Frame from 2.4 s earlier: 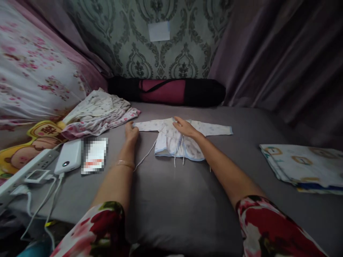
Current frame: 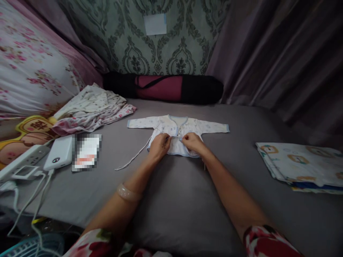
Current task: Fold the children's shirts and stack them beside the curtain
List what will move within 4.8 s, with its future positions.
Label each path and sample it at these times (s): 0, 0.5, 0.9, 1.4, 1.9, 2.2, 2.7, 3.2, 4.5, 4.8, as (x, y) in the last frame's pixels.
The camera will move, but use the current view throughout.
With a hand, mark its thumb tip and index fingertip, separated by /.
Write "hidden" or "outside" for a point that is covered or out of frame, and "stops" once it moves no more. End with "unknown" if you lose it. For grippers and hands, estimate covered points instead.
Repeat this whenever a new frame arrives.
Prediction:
left hand: (171, 138)/(171, 139) (179, 140)/(180, 143) (180, 155)/(182, 156) (156, 146)/(158, 140) (151, 148)/(155, 145) (147, 150)/(153, 148) (172, 124)/(177, 123) (173, 129)/(176, 126) (177, 128)/(175, 132) (178, 131)/(174, 133)
right hand: (184, 140)/(182, 143) (180, 133)/(183, 135) (179, 139)/(177, 139) (185, 137)/(190, 129) (184, 138)/(190, 131) (184, 139)/(189, 132) (183, 124)/(179, 123) (185, 126)/(181, 125) (182, 124)/(180, 123) (193, 124)/(189, 124)

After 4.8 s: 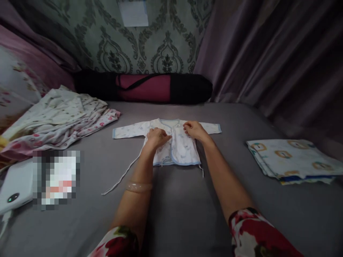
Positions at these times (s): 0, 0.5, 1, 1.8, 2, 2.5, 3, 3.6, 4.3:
left hand: (171, 137)/(167, 140) (171, 146)/(168, 146) (167, 146)/(165, 146) (175, 155)/(177, 146) (175, 157)/(177, 146) (169, 149)/(175, 144) (153, 127)/(154, 128) (133, 153)/(130, 156) (111, 180)/(110, 184)
right hand: (185, 127)/(182, 128) (194, 151)/(197, 155) (199, 150)/(200, 153) (180, 133)/(181, 132) (179, 128)/(180, 126) (178, 128)/(179, 123) (165, 143)/(168, 133) (161, 152)/(165, 140) (181, 132)/(181, 126)

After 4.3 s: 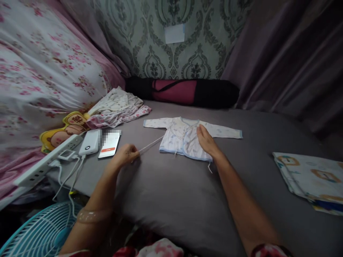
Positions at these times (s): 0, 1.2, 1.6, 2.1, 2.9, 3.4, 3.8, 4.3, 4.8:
left hand: (138, 153)/(137, 156) (165, 145)/(162, 143) (163, 146)/(161, 141) (160, 147)/(161, 141) (159, 147)/(160, 141) (174, 148)/(179, 147) stops
right hand: (198, 128)/(198, 125) (207, 154)/(215, 158) (208, 155)/(216, 157) (188, 142)/(192, 134) (186, 164)/(182, 150) (188, 138)/(188, 133) unknown

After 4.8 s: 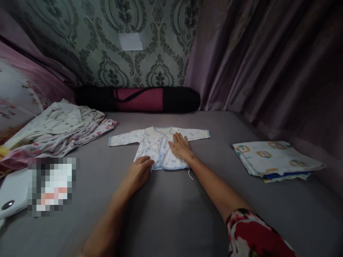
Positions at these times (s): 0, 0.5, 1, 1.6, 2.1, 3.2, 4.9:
right hand: (170, 142)/(174, 134) (168, 136)/(172, 130) (176, 130)/(177, 127) (185, 133)/(189, 130) (197, 134)/(198, 131) (208, 125)/(203, 125) (169, 130)/(169, 124)

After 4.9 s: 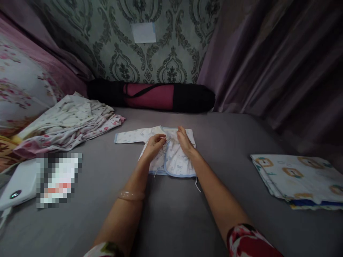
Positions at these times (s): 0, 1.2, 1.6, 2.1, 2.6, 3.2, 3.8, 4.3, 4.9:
left hand: (167, 139)/(167, 136) (168, 138)/(169, 133) (167, 140)/(169, 135) (167, 142)/(167, 138) (163, 139)/(162, 136) (126, 137)/(120, 136) (123, 140)/(117, 138) unknown
right hand: (177, 132)/(177, 125) (202, 126)/(198, 124) (185, 137)/(186, 131) (185, 137)/(189, 131) (183, 135)/(188, 130) (177, 134)/(185, 129) (160, 140)/(166, 133) (161, 139)/(165, 131) (152, 133)/(152, 132)

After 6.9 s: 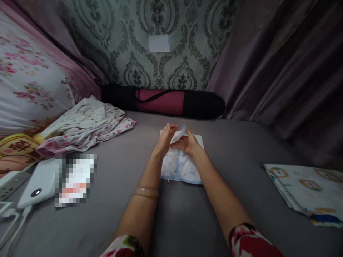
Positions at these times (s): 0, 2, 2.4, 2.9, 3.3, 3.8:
left hand: (166, 122)/(172, 127) (160, 143)/(160, 133) (156, 140)/(156, 133) (155, 140)/(155, 134) (155, 139)/(156, 133) (171, 136)/(174, 130)
right hand: (187, 130)/(175, 134) (170, 144)/(172, 137) (167, 141)/(165, 134) (160, 141)/(162, 134) (157, 142)/(159, 134) (175, 140)/(176, 132)

